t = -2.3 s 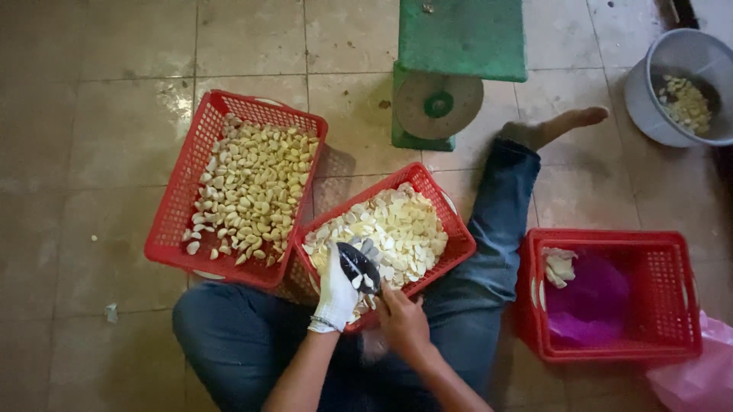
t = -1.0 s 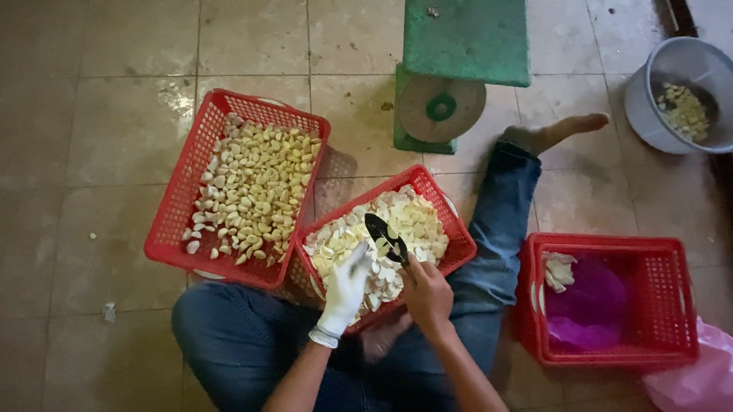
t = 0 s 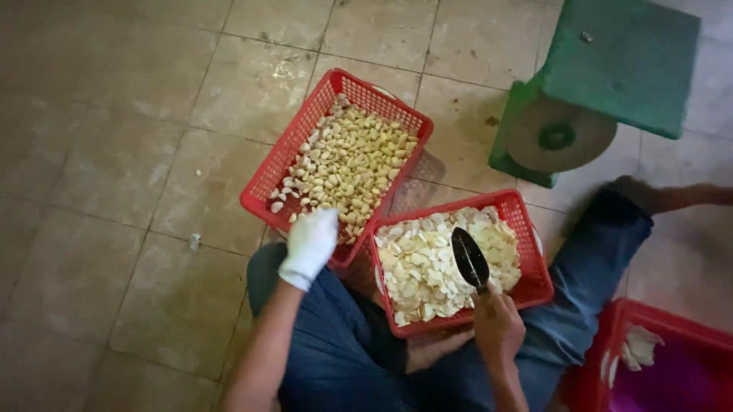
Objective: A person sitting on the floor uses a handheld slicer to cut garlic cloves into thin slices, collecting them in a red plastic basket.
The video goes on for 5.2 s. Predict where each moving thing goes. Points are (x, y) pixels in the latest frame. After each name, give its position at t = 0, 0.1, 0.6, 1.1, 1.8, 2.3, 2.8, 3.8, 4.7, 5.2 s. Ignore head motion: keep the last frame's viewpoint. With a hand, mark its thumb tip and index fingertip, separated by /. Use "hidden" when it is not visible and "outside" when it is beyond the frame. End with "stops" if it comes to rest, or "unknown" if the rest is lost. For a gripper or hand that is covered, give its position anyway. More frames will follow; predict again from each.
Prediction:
black handheld slicer: (473, 265) (472, 266) (470, 265) (467, 268) (430, 283) (441, 262) (500, 290) outside outside (477, 334)
peeled garlic clove: hidden hidden hidden (354, 232) (400, 251) (433, 266) (492, 294) outside (563, 368) (488, 320)
left hand: (336, 223)/(338, 216) (320, 218)/(319, 216) (335, 219)/(329, 216) (352, 216)/(355, 209) (401, 247)/(425, 252) (419, 263)/(433, 261) (461, 287)/(470, 278) outside/(618, 398) (545, 334)/(571, 354) (447, 283)/(478, 297)
right hand: (476, 298)/(489, 283) (476, 298)/(488, 284) (474, 302)/(487, 285) (469, 306)/(480, 291) (439, 319)/(451, 298) (447, 295)/(458, 281) (506, 330)/(520, 315) outside outside (487, 377)/(497, 357)

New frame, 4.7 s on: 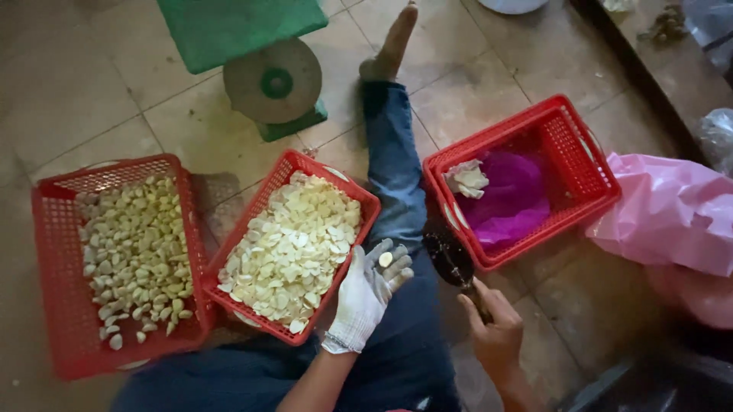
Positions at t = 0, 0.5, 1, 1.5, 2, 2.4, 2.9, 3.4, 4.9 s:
black handheld slicer: (452, 264) (311, 294) (281, 272) (271, 270) (269, 274) (269, 262) (267, 274) (274, 255) (266, 264)
peeled garlic clove: (385, 260) (326, 270) (278, 278) (271, 273) (268, 280) (268, 269) (271, 284) hidden hidden
left hand: (354, 248)/(385, 243) (267, 275)/(305, 259) (259, 290)/(271, 276) (253, 285)/(270, 278) (247, 284)/(262, 276) (257, 286)/(269, 276) (256, 285)/(270, 275) (280, 283)/(263, 268) (254, 314)/(249, 298)
right hand: (462, 301)/(472, 277) (341, 319)/(338, 296) (305, 296)/(303, 280) (295, 289)/(297, 278) (295, 293)/(295, 277) (291, 285)/(295, 276) (296, 291)/(292, 274) (300, 275)/(296, 257) (283, 294)/(290, 296)

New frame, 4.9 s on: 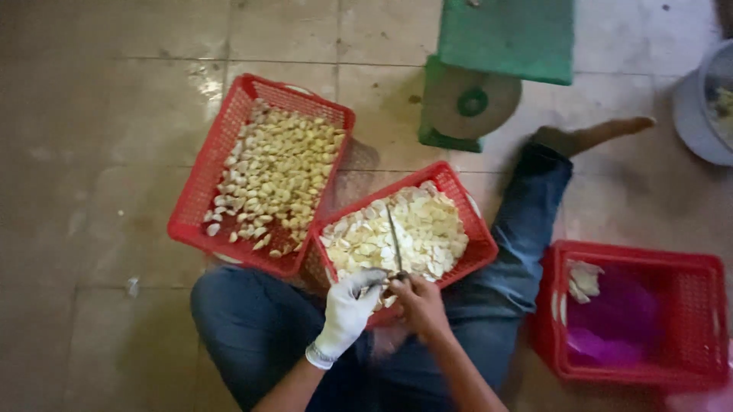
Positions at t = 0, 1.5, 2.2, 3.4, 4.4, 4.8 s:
black handheld slicer: (397, 252) (375, 279) (385, 250) (423, 240) (423, 242) (422, 250)
peeled garlic clove: hidden (367, 284) (377, 256) hidden hidden hidden
left hand: (377, 289)/(380, 274) (340, 252)/(365, 249) (353, 251)/(377, 247) (386, 294)/(390, 279) (305, 207)/(311, 218) (301, 216)/(303, 206)
right hand: (398, 286)/(402, 292) (391, 307)/(399, 288) (397, 282)/(406, 267) (435, 272)/(443, 254) (432, 277)/(443, 261) (428, 285)/(439, 270)

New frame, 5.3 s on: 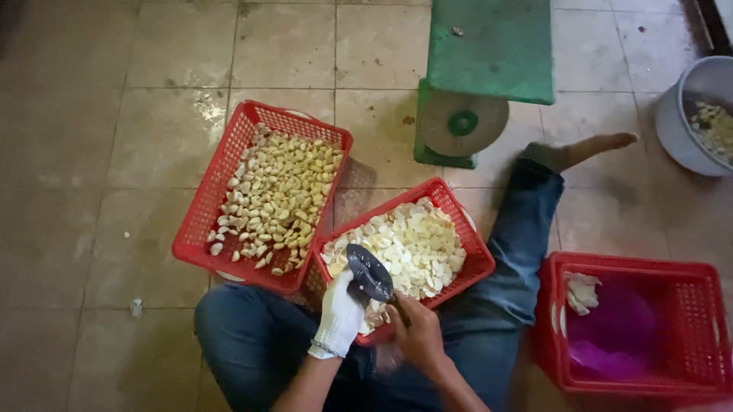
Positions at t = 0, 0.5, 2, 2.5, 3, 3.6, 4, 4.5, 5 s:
black handheld slicer: (372, 277) (375, 278) (395, 263) (386, 281) (394, 260) (393, 261) (392, 268) (401, 253) (416, 256)
peeled garlic clove: (329, 249) (370, 277) (387, 267) (380, 285) (388, 269) (388, 269) (387, 274) hidden hidden
left hand: (349, 271)/(358, 263) (353, 265)/(368, 275) (368, 269)/(384, 262) (358, 254)/(384, 251) (365, 262)/(386, 257) (362, 259)/(383, 252) (361, 258)/(383, 261) (399, 275)/(389, 250) (318, 257)/(315, 241)
right hand: (390, 311)/(395, 292) (392, 311)/(398, 292) (401, 295)/(411, 281) (399, 314)/(407, 297) (405, 296)/(414, 278) (406, 294)/(412, 283) (407, 297)/(415, 281) (415, 285)/(423, 266) (428, 288)/(434, 268)

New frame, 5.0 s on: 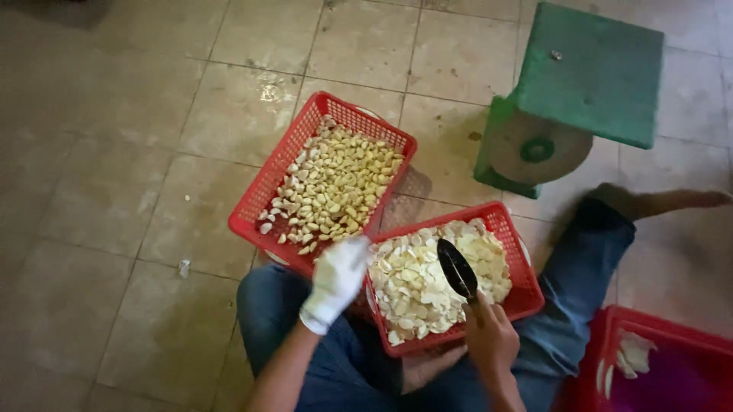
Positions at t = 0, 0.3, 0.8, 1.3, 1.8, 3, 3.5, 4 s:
black handheld slicer: (460, 275) (461, 276) (446, 285) (425, 292) (427, 285) (432, 275) (422, 285) (442, 268)
peeled garlic clove: hidden hidden (359, 236) (388, 260) (415, 284) (421, 278) (414, 287) hidden
left hand: (365, 257)/(365, 240) (337, 213)/(340, 206) (351, 231)/(361, 222) (394, 271)/(415, 265) (394, 270)/(414, 266) (395, 271)/(418, 271) (397, 270)/(417, 271) (407, 270)/(421, 278)
right hand: (468, 309)/(478, 291) (469, 311)/(479, 294) (453, 324)/(462, 306) (434, 330)/(443, 315) (435, 324)/(439, 311) (440, 310)/(450, 298) (435, 318)/(443, 302) (451, 305)/(462, 289)

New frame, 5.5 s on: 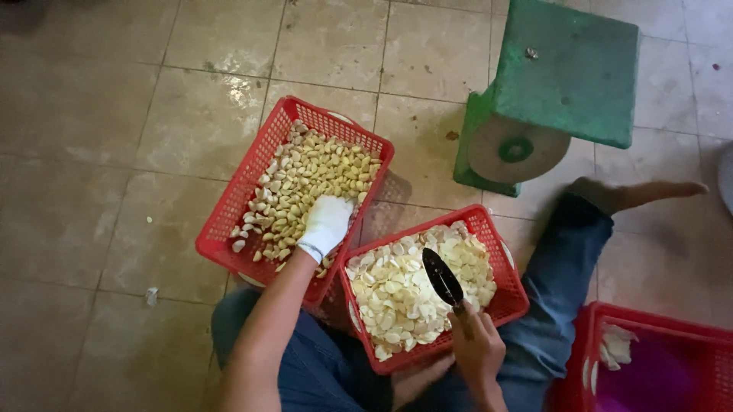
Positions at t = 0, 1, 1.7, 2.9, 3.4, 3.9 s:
black handheld slicer: (446, 283) (408, 282) (402, 289) (399, 296) (394, 305) (404, 289)
peeled garlic clove: hidden (322, 232) (391, 317) (390, 300) (396, 303) (396, 288)
left hand: (344, 211)/(341, 211) (327, 246)/(323, 229) (389, 324)/(399, 312) (367, 284)/(390, 278) (364, 275)/(386, 271) (366, 277)/(393, 279)
right hand: (454, 318)/(466, 301) (413, 319)/(416, 310) (408, 327)/(412, 314) (410, 335)/(418, 316) (413, 339)/(418, 320) (416, 326)/(424, 308)

